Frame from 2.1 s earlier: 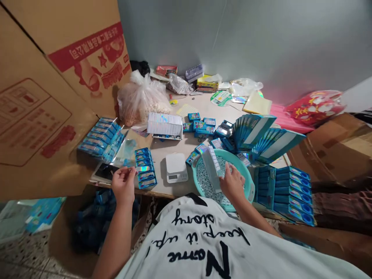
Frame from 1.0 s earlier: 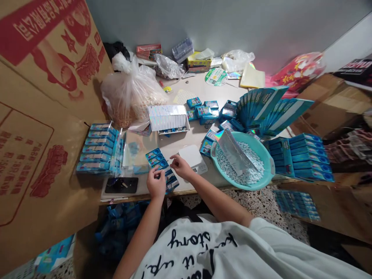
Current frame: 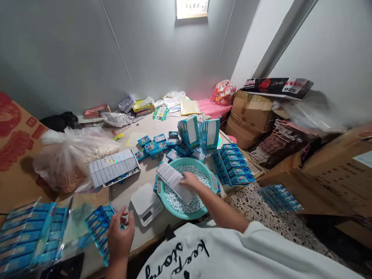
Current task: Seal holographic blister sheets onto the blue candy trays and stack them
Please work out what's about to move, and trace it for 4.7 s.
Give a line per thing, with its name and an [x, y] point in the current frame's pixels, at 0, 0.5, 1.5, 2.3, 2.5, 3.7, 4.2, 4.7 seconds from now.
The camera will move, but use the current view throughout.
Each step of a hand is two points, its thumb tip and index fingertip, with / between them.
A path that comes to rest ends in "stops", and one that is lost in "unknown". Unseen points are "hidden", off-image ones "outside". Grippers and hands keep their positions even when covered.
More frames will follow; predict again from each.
holographic sticker sheet: [176, 182] [134, 205] [84, 233] [98, 225] [100, 226] [183, 187] [182, 182] [182, 182]
left hand: [132, 216]/[126, 207] [130, 206]/[135, 200] [100, 226]/[103, 215] [109, 225]/[115, 218] [114, 227]/[117, 220] [90, 236]/[88, 238] [85, 245]/[86, 248] [89, 241]/[92, 245]
right hand: [180, 185]/[182, 182] [145, 202]/[150, 205] [117, 213]/[121, 218] [125, 213]/[128, 218] [127, 211]/[129, 216] [190, 185]/[191, 177] [106, 232]/[110, 211] [102, 234]/[108, 238]

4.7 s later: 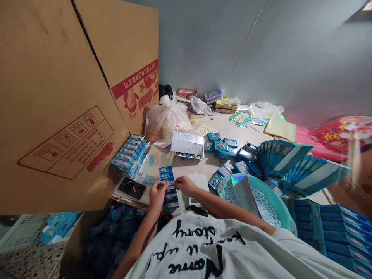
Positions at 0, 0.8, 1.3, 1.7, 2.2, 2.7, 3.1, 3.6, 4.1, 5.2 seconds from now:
holographic sticker sheet: [245, 197] [245, 197] [245, 197] [245, 197] [245, 197] [245, 197] [242, 195] [234, 191] [211, 181] [195, 177]
left hand: [168, 182]/[165, 185] [166, 180]/[165, 179] [166, 177]/[163, 175] [167, 179]/[163, 173] [166, 180]/[164, 177] [166, 179]/[161, 180] [194, 184]/[191, 185] [245, 206]/[243, 206] [217, 178]/[222, 177] [228, 199]/[240, 198]
right hand: [173, 184]/[175, 189] [175, 180]/[177, 184] [174, 178]/[177, 182] [174, 179]/[177, 183] [174, 180]/[177, 184] [177, 180]/[181, 184] [262, 187]/[257, 189] [253, 201]/[250, 198] [253, 196]/[250, 196] [238, 207]/[244, 217]

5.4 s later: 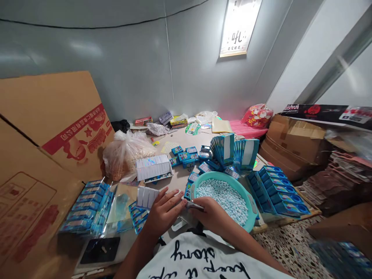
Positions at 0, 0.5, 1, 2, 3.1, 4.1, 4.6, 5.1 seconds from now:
holographic sticker sheet: [160, 201] [163, 194] [188, 181] [210, 192] [210, 192] [210, 192] [208, 194] [203, 192]
small holographic sticker: hidden hidden [172, 199] [138, 207] [139, 207] [140, 211] hidden hidden
left hand: [180, 208]/[187, 203] [180, 210]/[185, 207] [164, 201]/[161, 202] [136, 202]/[135, 203] [136, 206]/[141, 210] [136, 210]/[131, 219] unknown
right hand: [191, 209]/[196, 216] [189, 205]/[195, 211] [202, 188]/[199, 191] [137, 200]/[140, 200] [141, 200]/[144, 203] [147, 207]/[149, 207] [214, 184]/[214, 180] [213, 196]/[210, 190]

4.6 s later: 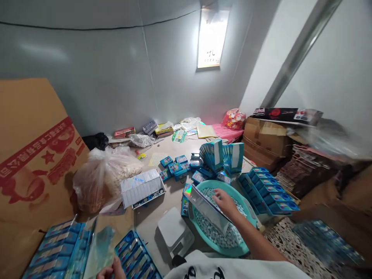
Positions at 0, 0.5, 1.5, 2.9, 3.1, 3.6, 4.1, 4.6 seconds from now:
holographic sticker sheet: [206, 207] [201, 206] [144, 248] [134, 261] [135, 257] [132, 271] [145, 250] [199, 202]
right hand: [213, 198]/[212, 192] [214, 212]/[209, 205] [191, 225]/[187, 231] [191, 235]/[183, 237] [191, 233]/[187, 233] [191, 237]/[185, 239] [193, 232]/[190, 230] [215, 207]/[215, 206]

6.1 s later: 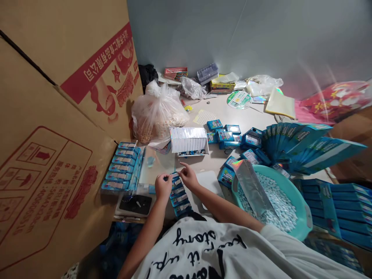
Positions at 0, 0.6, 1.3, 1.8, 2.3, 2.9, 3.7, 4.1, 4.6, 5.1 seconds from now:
blue candy tray: [179, 195] [179, 195] [177, 197] hidden hidden [204, 220] stops
clear plastic sleeve: hidden [152, 169] [152, 169] [166, 170] [173, 224] outside outside outside outside outside
small holographic sticker: [174, 174] [176, 181] [176, 181] [176, 181] hidden hidden hidden hidden hidden hidden
left hand: [171, 175]/[170, 178] [160, 176]/[158, 173] [161, 175]/[158, 175] [169, 174]/[169, 175] [162, 227]/[160, 217] outside [185, 267]/[186, 274] [238, 272]/[221, 241] [257, 256]/[251, 237] [308, 278]/[308, 267]
right hand: [178, 172]/[180, 164] [186, 181]/[186, 179] [187, 189]/[182, 195] unknown

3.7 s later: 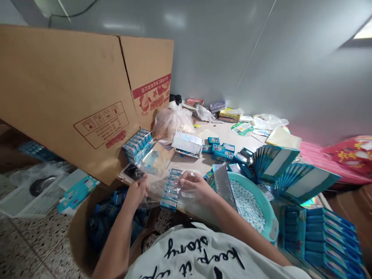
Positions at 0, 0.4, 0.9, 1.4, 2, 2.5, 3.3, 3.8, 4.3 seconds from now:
clear plastic sleeve: [166, 188] [145, 186] [200, 194] [234, 210] [244, 220] [254, 206] [230, 202] [226, 204] [227, 193]
left hand: [148, 177]/[147, 188] [173, 185]/[171, 170] [189, 187]/[192, 183] [212, 203]/[214, 198] [220, 204]/[216, 205] [226, 207]/[228, 201] [197, 196]/[193, 189] [207, 205]/[199, 192] [207, 218]/[213, 206]
right hand: [182, 177]/[183, 181] [167, 176]/[169, 177] [193, 184]/[194, 187] [218, 202]/[220, 206] [232, 210]/[224, 208] [238, 208]/[234, 197] [228, 216]/[236, 217] [224, 222]/[216, 212] [223, 187]/[210, 171]

